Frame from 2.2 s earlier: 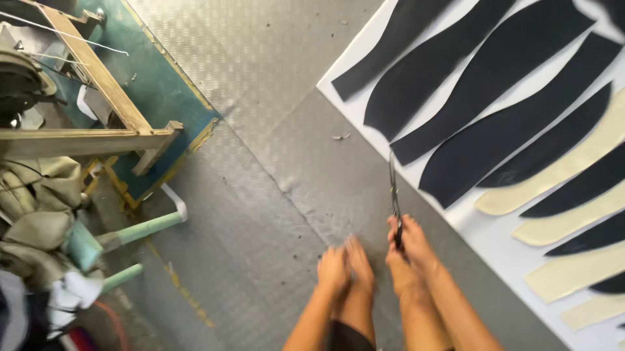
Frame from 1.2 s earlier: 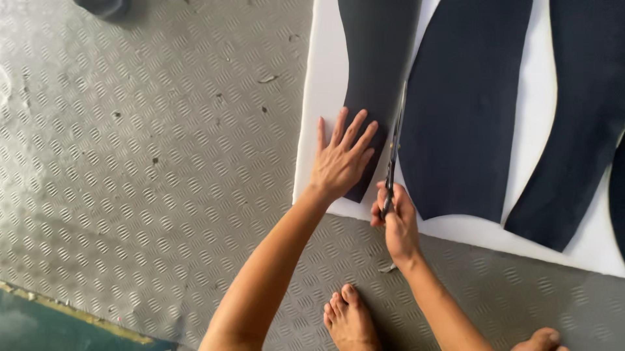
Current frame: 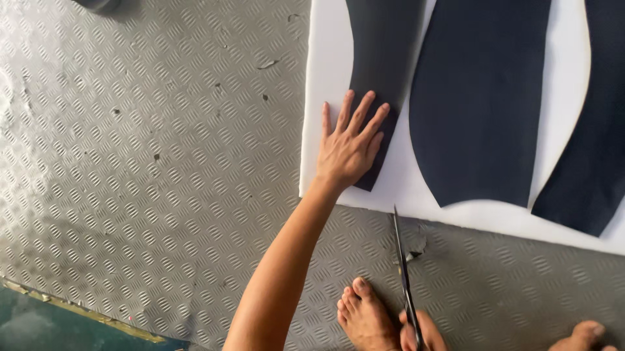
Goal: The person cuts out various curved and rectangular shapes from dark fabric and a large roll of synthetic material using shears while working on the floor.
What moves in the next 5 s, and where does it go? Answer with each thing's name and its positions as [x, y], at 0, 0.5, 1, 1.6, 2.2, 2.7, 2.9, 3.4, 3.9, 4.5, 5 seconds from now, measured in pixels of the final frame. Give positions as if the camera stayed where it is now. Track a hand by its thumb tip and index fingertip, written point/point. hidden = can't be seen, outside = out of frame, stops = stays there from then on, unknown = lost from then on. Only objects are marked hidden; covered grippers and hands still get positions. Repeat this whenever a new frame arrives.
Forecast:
black-handled tailor's shears: [404, 273] [395, 254] [398, 210] [400, 176] [403, 141] [404, 112] [406, 112] [418, 59] [425, 13] outside outside
left hand: [380, 137]/[386, 106] [379, 136]/[385, 105] [379, 130]/[385, 98] [379, 131]/[383, 101] [383, 78]/[383, 45] [380, 86]/[382, 54] [382, 85]/[384, 52] [382, 87]/[383, 53] [383, 74]/[384, 39] outside outside
right hand: [408, 306]/[399, 296] [387, 293]/[383, 291] [392, 242]/[382, 243] [394, 202]/[389, 221] [395, 178]/[388, 198] [394, 147]/[394, 174] [397, 147]/[392, 171] [411, 93]/[399, 112] [414, 53]/[401, 70] outside/[403, 3] outside

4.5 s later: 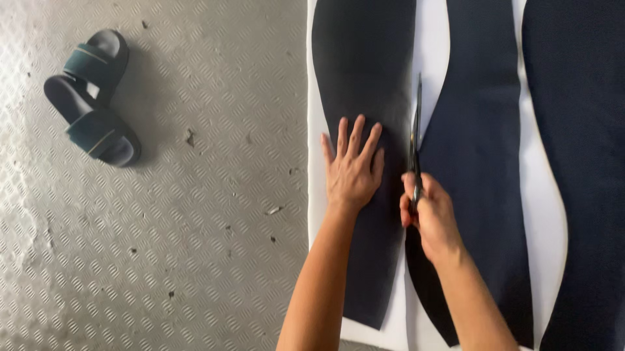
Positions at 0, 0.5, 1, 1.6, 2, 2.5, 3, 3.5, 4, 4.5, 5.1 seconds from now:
black-handled tailor's shears: [415, 144] [420, 107] [426, 46] outside outside outside outside outside outside outside outside
left hand: [380, 153]/[377, 125] [379, 149]/[377, 120] [381, 155]/[379, 124] [380, 152]/[378, 123] [378, 153]/[375, 124] [375, 152]/[372, 123] [376, 153]/[373, 124] [378, 152]/[375, 124] [380, 154]/[378, 124] [382, 159]/[379, 130] [387, 164]/[384, 135]
right hand: [409, 174]/[400, 184] [421, 135]/[404, 147] [422, 76]/[408, 93] [429, 16]/[414, 42] [423, 15]/[406, 44] [416, 19]/[403, 44] [414, 0]/[402, 25] [447, 4]/[454, 22] outside outside outside

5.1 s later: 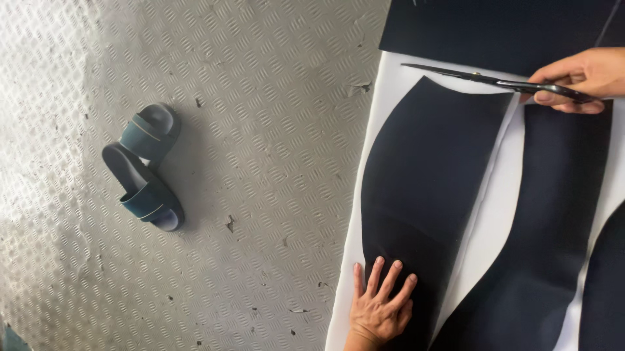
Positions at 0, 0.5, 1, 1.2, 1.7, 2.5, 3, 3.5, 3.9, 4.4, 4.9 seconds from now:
black-handled tailor's shears: [488, 80] [477, 67] outside [615, 284] [610, 317] outside outside outside outside outside outside
left hand: [408, 303]/[413, 278] [409, 297]/[414, 272] [399, 268]/[403, 246] [398, 279]/[401, 255] [397, 283]/[403, 263] outside outside outside outside outside outside
right hand: [529, 102]/[528, 102] [521, 95]/[516, 97] [593, 316]/[608, 312] [574, 314]/[598, 313] [575, 349]/[591, 350] outside outside outside outside outside outside

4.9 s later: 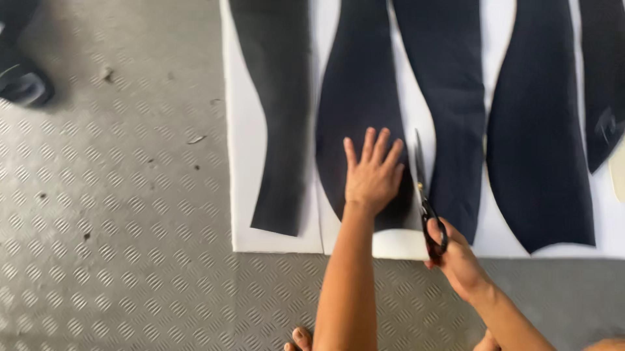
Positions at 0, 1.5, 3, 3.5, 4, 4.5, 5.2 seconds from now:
black-handled tailor's shears: [424, 195] [400, 126] [378, 11] outside outside outside outside
left hand: [400, 165]/[398, 139] [365, 86]/[358, 61] [367, 76]/[359, 54] [373, 72]/[366, 48] [370, 77]/[363, 54] stops
right hand: [429, 222]/[424, 239] [405, 149]/[399, 164] [386, 32]/[376, 48] [391, 0]/[381, 22] outside outside outside

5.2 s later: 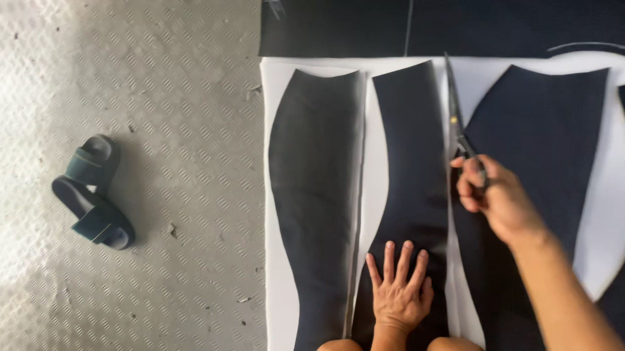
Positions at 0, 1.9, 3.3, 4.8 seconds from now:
black-handled tailor's shears: [457, 125] [610, 251] outside outside
dark curved panel on white foam, narrow-ended: [313, 213] [313, 213] [266, 239] [282, 203]
dark curved panel on white foam, wide-ended: [414, 213] [414, 213] [344, 254] [358, 232]
left hand: [427, 280]/[423, 251] [429, 270]/[429, 241] [385, 313]/[385, 294] outside
right hand: [471, 160]/[455, 168] [602, 273]/[622, 273] outside outside

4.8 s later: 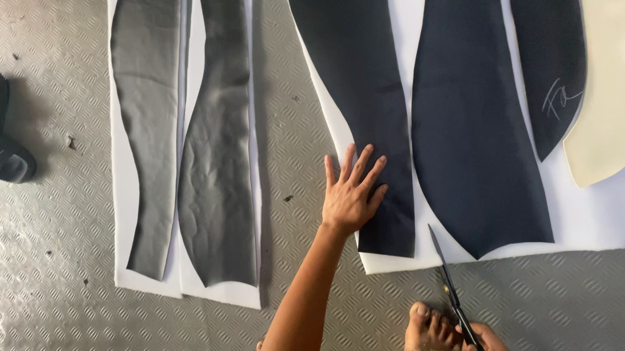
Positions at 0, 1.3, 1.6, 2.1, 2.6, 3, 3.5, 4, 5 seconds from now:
black-handled tailor's shears: [450, 291] [438, 249] [433, 228] [424, 190] [415, 170] [407, 135] [408, 104] [404, 52] outside
left hand: [387, 188]/[384, 157] [387, 189]/[385, 159] [390, 185]/[388, 154] [386, 150]/[380, 120] [384, 110]/[383, 80] [383, 105]/[381, 74] [383, 105]/[381, 74] [384, 103]/[380, 72] [384, 100]/[380, 68]
right hand: [434, 300]/[451, 299] [439, 277]/[437, 285] [433, 264]/[429, 275] [427, 229]/[416, 238] [412, 210]/[412, 227] [407, 172]/[408, 195] [408, 136]/[405, 152] [405, 81]/[395, 97] [392, 6]/[387, 24]

